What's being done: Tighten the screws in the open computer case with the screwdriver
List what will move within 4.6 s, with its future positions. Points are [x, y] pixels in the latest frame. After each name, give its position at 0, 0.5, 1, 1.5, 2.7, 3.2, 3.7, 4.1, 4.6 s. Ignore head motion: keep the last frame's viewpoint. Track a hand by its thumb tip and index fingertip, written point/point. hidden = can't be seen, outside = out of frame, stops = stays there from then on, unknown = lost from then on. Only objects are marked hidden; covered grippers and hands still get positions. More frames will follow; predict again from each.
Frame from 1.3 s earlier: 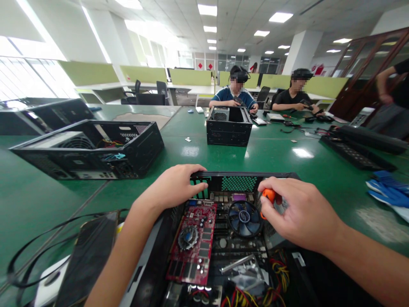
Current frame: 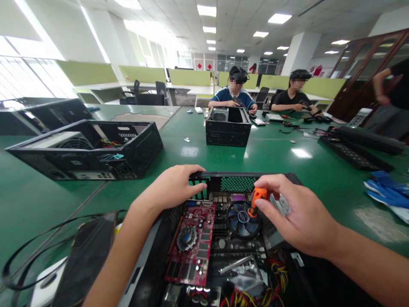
orange and black screwdriver: [256, 204] [245, 218] [242, 217] [240, 218] [273, 204] [268, 205] stops
right hand: [261, 198]/[256, 192] [251, 223]/[246, 214] [246, 219]/[244, 214] [254, 215]/[235, 211] [275, 199]/[265, 200] [271, 199]/[261, 200] stops

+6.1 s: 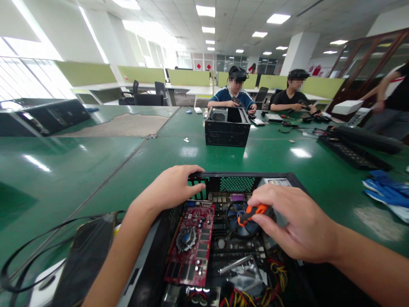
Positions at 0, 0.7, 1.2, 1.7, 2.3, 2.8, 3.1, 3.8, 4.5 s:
orange and black screwdriver: [249, 214] [247, 214] [243, 219] [275, 206] [270, 207] [269, 206] [270, 205] [270, 205] [261, 206]
right hand: [261, 215]/[249, 212] [251, 215]/[248, 208] [251, 222]/[241, 217] [266, 195]/[275, 211] [262, 197]/[270, 210] [260, 196]/[268, 209] [260, 195]/[268, 207] [261, 195]/[269, 207] [263, 204]/[250, 198]

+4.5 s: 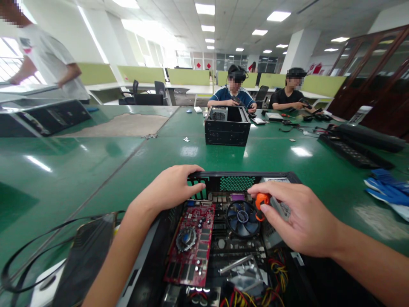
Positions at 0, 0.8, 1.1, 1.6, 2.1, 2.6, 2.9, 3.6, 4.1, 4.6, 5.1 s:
orange and black screwdriver: [261, 206] [247, 218] [247, 223] [241, 218] [269, 205] [268, 207] [267, 207] [267, 207] [266, 212] [273, 218] [261, 212]
right hand: [263, 204]/[250, 198] [257, 219]/[240, 211] [248, 228]/[240, 216] [254, 219]/[233, 209] [270, 200]/[254, 195] [270, 201]/[254, 198] [271, 202]/[253, 200] [270, 202]/[254, 200] [270, 209]/[256, 210] [258, 214]/[258, 219] [261, 215]/[253, 213]

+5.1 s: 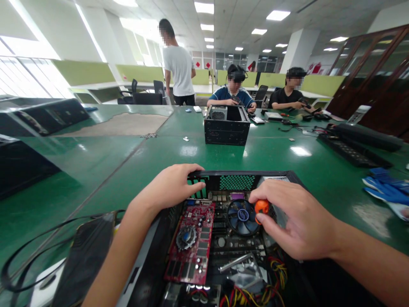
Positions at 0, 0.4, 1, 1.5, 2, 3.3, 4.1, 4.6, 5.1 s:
orange and black screwdriver: [261, 210] [255, 207] [246, 218] [245, 217] [242, 215] [247, 217] [266, 201] [267, 201] [275, 200]
left hand: [203, 183]/[203, 173] [203, 183]/[202, 173] [203, 184]/[203, 174] [203, 183]/[202, 173] [203, 183]/[203, 174] [202, 184]/[202, 175] [202, 184]/[202, 174] [203, 184]/[202, 173] [212, 180]/[209, 172]
right hand: [261, 213]/[253, 210] [257, 208]/[254, 202] [254, 220]/[241, 212] [250, 221]/[240, 211] [251, 217]/[233, 205] [261, 217]/[245, 210] [265, 197]/[261, 199] [252, 203]/[260, 200] [257, 207]/[254, 190]

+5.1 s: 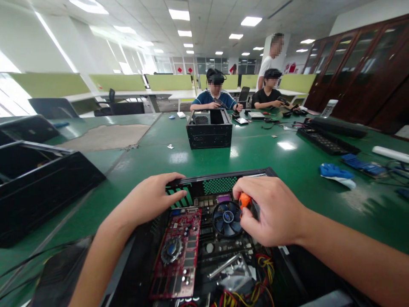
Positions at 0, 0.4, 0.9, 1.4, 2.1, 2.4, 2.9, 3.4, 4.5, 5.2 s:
orange and black screwdriver: [245, 203] [245, 205] [243, 208] [240, 213] [233, 205] [227, 201] [208, 222] [208, 222] [236, 208] [234, 211]
left hand: [186, 191]/[186, 182] [188, 189]/[187, 181] [183, 191]/[184, 181] [177, 195]/[180, 184] [175, 195]/[179, 185] [178, 195]/[180, 184] stops
right hand: [228, 213]/[226, 196] [229, 212]/[226, 194] [227, 217]/[223, 200] [231, 222]/[230, 215] [231, 209]/[224, 205] [232, 202]/[219, 192] [218, 219]/[199, 215] [217, 223]/[197, 220] [235, 209]/[226, 211] [236, 213]/[228, 215]

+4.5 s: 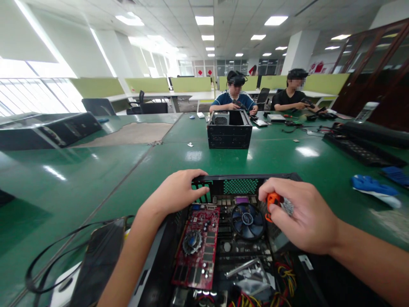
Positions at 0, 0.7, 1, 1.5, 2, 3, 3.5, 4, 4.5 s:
orange and black screwdriver: [272, 206] [268, 208] [269, 206] [275, 210] [265, 208] [244, 217] [242, 217] [268, 211] [275, 209]
right hand: [270, 206]/[261, 207] [270, 210]/[262, 211] [268, 208]/[260, 208] [253, 209]/[259, 208] [268, 213]/[257, 202] [251, 219]/[232, 210] [248, 218]/[232, 206] [266, 207]/[252, 203] [254, 207]/[266, 205]

